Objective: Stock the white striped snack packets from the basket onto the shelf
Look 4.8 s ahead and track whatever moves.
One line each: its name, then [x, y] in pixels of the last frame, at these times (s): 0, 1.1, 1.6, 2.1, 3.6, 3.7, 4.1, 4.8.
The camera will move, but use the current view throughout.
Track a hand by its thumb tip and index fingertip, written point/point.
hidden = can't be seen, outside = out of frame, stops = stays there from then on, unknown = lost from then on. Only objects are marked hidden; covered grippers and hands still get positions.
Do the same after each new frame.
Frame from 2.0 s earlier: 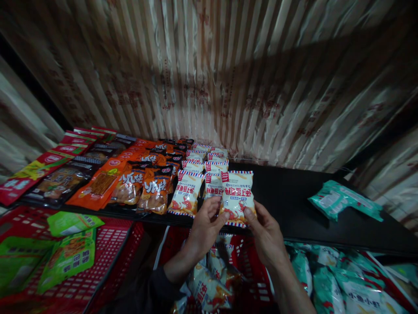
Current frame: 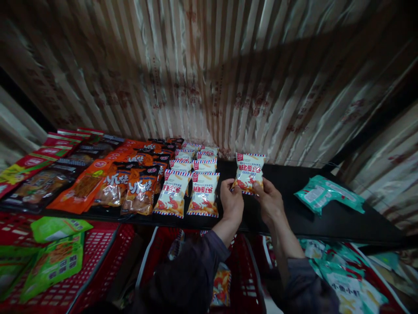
white striped snack packet: [249, 174] [230, 160] [230, 159] stops
left hand: [235, 187]/[234, 181] [229, 168]/[225, 164] [231, 167]/[228, 161] [230, 167]/[228, 162] [232, 179]/[236, 171] [231, 181]/[236, 172] [225, 228]/[234, 223] [201, 285]/[208, 269]
right hand: [252, 181]/[253, 176] [233, 164]/[233, 163] [232, 163]/[235, 160] [231, 160]/[232, 158] [226, 166]/[231, 159] [228, 165]/[233, 158] [248, 177]/[248, 171] [212, 270]/[203, 258]

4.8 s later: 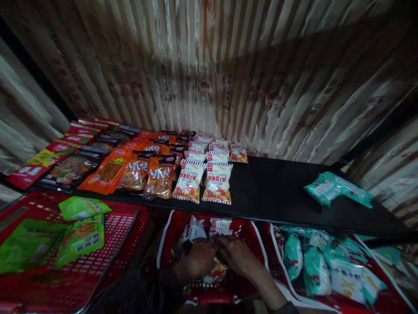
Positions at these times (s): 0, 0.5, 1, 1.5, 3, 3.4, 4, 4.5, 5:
white striped snack packet: [210, 272] [212, 266] [216, 242] [241, 215] [250, 222] [254, 222] [259, 221] [246, 193] [236, 184]
left hand: [213, 264]/[218, 251] [201, 258]/[209, 253] [215, 232]/[219, 227] [229, 198]/[227, 191] [242, 225]/[240, 205] [245, 228]/[242, 218] [240, 217]/[244, 216] [228, 195]/[224, 183] [227, 193]/[222, 180]
right hand: [223, 251]/[214, 241] [223, 258]/[215, 251] [219, 249]/[211, 231] [244, 211]/[235, 201] [256, 203]/[253, 199] [263, 198]/[261, 199] [268, 197]/[267, 198] [269, 194]/[269, 182] [241, 205]/[240, 193]

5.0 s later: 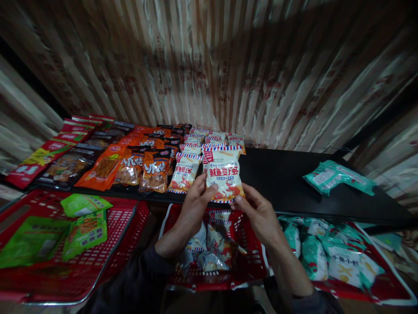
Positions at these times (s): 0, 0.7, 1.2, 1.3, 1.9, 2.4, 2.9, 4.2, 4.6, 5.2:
white striped snack packet: [223, 174] [217, 181] [226, 178] [227, 179] [224, 176] [223, 175] [227, 176] [211, 189] [219, 202] [225, 212]
left hand: [220, 184]/[216, 172] [213, 175]/[217, 174] [231, 196]/[225, 175] [230, 194]/[225, 175] [227, 194]/[222, 174] [226, 193]/[220, 170] [229, 194]/[219, 173] [203, 172]/[206, 172] [214, 181]/[218, 180] [225, 191]/[227, 194]
right hand: [235, 196]/[235, 184] [230, 197]/[235, 186] [239, 193]/[243, 182] [238, 193]/[242, 182] [240, 191]/[241, 190] [235, 194]/[238, 194] [240, 191]/[242, 189] [207, 223]/[199, 219] [245, 192]/[244, 191] [245, 189]/[241, 191]

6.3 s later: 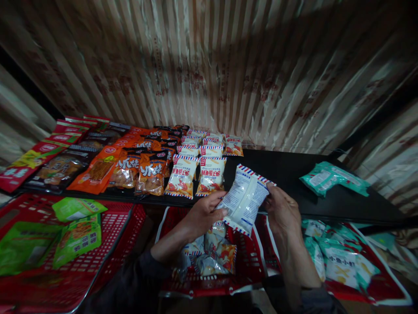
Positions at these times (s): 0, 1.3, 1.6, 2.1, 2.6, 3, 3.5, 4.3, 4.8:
white striped snack packet: [244, 200] [225, 173] [227, 175] [217, 184] [218, 187] [223, 191] [224, 192] [241, 176] [242, 179]
left hand: [231, 213]/[232, 197] [223, 195]/[222, 180] [223, 193]/[220, 177] [212, 182]/[213, 176] [216, 184]/[216, 177] [223, 189]/[220, 176] [223, 188]/[221, 177] [230, 202]/[240, 189] [230, 197]/[229, 186]
right hand: [266, 183]/[266, 185] [235, 197]/[236, 188] [239, 197]/[238, 188] [232, 205]/[229, 196] [241, 196]/[239, 185] [240, 199]/[236, 184] [235, 201]/[238, 183] [238, 201]/[246, 179] [252, 191]/[248, 185]

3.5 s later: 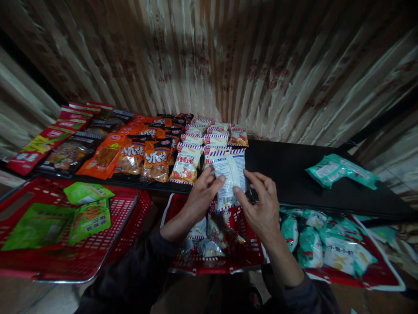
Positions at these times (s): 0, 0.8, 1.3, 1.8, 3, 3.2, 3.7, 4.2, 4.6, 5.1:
white striped snack packet: [228, 179] [247, 163] [247, 167] [247, 171] [257, 171] [262, 176] [263, 165] [258, 160] [254, 150] [252, 134]
left hand: [227, 175]/[225, 164] [234, 187]/[245, 175] [233, 184]/[232, 174] [238, 189]/[231, 179] [254, 160]/[247, 164] [258, 165]/[252, 167] [256, 168]/[249, 165] [249, 166]/[245, 162] [245, 158]/[242, 154] [246, 146]/[238, 139]
right hand: [238, 188]/[242, 171] [242, 188]/[250, 167] [256, 179]/[252, 174] [254, 182]/[248, 175] [276, 169]/[265, 166] [276, 164]/[270, 167] [272, 153]/[273, 155] [267, 147]/[269, 149] [261, 149]/[257, 152] [252, 142]/[251, 141]

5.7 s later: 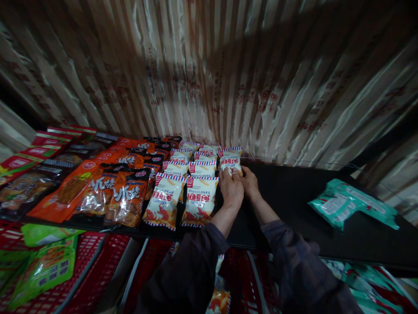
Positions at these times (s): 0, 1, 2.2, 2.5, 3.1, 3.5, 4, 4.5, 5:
white striped snack packet: [230, 162] [229, 165] [228, 165] [228, 166] [228, 176] stops
white striped snack packet: hidden hidden hidden hidden [170, 265] [170, 265] [177, 276] [177, 282] [184, 283]
left hand: [233, 171]/[227, 167] [233, 176]/[227, 169] [235, 178]/[228, 168] [238, 182]/[230, 172] [236, 278]/[244, 273] [190, 296]/[197, 272] [172, 272]/[180, 257] [178, 273]/[186, 270] [197, 280]/[197, 282]
right hand: [233, 168]/[235, 167] [233, 157]/[235, 159] [233, 158]/[238, 156] [238, 160]/[242, 159] [245, 216]/[240, 207] [205, 290]/[194, 273] [208, 296]/[203, 272] [197, 292]/[195, 263] [194, 283]/[196, 253]

